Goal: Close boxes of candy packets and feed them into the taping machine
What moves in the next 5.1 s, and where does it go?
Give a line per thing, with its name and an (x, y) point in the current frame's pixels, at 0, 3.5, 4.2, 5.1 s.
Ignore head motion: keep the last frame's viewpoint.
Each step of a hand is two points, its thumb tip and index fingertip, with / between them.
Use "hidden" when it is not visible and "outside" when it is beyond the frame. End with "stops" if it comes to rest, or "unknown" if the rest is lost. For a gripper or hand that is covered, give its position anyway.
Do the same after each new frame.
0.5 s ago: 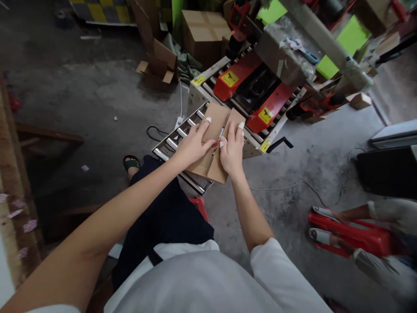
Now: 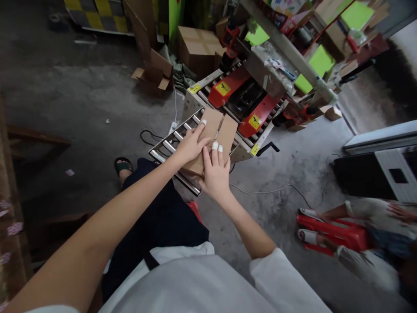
left hand: (207, 139)/(204, 123) (195, 178)/(190, 185) (209, 171)/(220, 146) (208, 164)/(214, 142)
right hand: (193, 174)/(204, 147) (236, 145)/(229, 147) (234, 157)/(230, 143) (213, 160)/(218, 157)

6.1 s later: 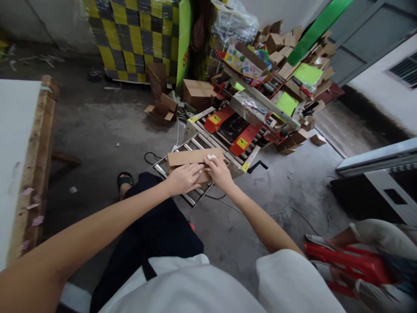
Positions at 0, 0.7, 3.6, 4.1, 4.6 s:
cardboard box of candy packets: (195, 165) (203, 155) hidden hidden hidden
left hand: (198, 185)/(203, 172) (205, 162)/(203, 148) unknown
right hand: (207, 167)/(202, 158) (203, 163)/(206, 149) (141, 200)/(134, 198) (149, 201)/(144, 202) (142, 203)/(142, 203)

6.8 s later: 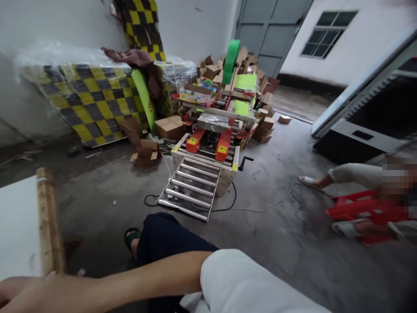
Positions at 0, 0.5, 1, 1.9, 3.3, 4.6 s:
cardboard box of candy packets: hidden (160, 176) (204, 167) (196, 164) (199, 179) (201, 162)

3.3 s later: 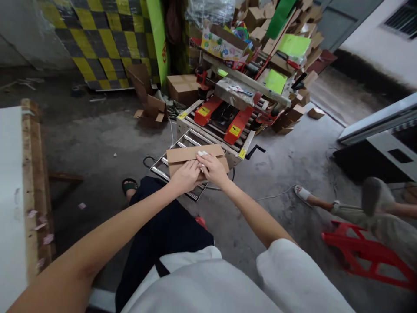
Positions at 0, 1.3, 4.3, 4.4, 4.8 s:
cardboard box of candy packets: (197, 163) (203, 148) hidden hidden hidden
left hand: (201, 181)/(201, 167) (191, 169)/(192, 151) unknown
right hand: (201, 167)/(195, 159) (186, 183)/(191, 148) (155, 213)/(152, 197) (159, 212)/(154, 198) (158, 211)/(158, 199)

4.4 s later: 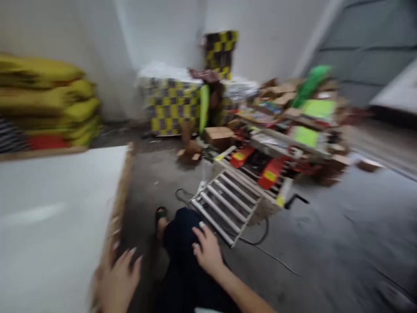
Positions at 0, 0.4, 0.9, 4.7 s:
cardboard box of candy packets: hidden outside outside (240, 191)

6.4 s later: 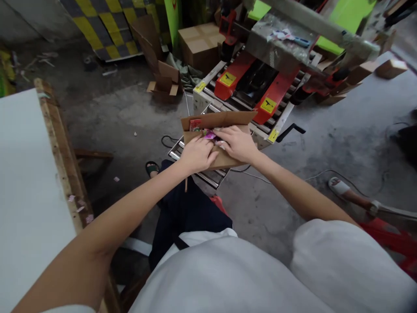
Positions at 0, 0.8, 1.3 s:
cardboard box of candy packets: (217, 141) (217, 141) (218, 150)
left hand: (217, 153)/(214, 146) (214, 149)/(210, 141) (211, 173)/(211, 133)
right hand: (218, 142)/(213, 130) (214, 135)/(225, 111) (217, 139)/(218, 143)

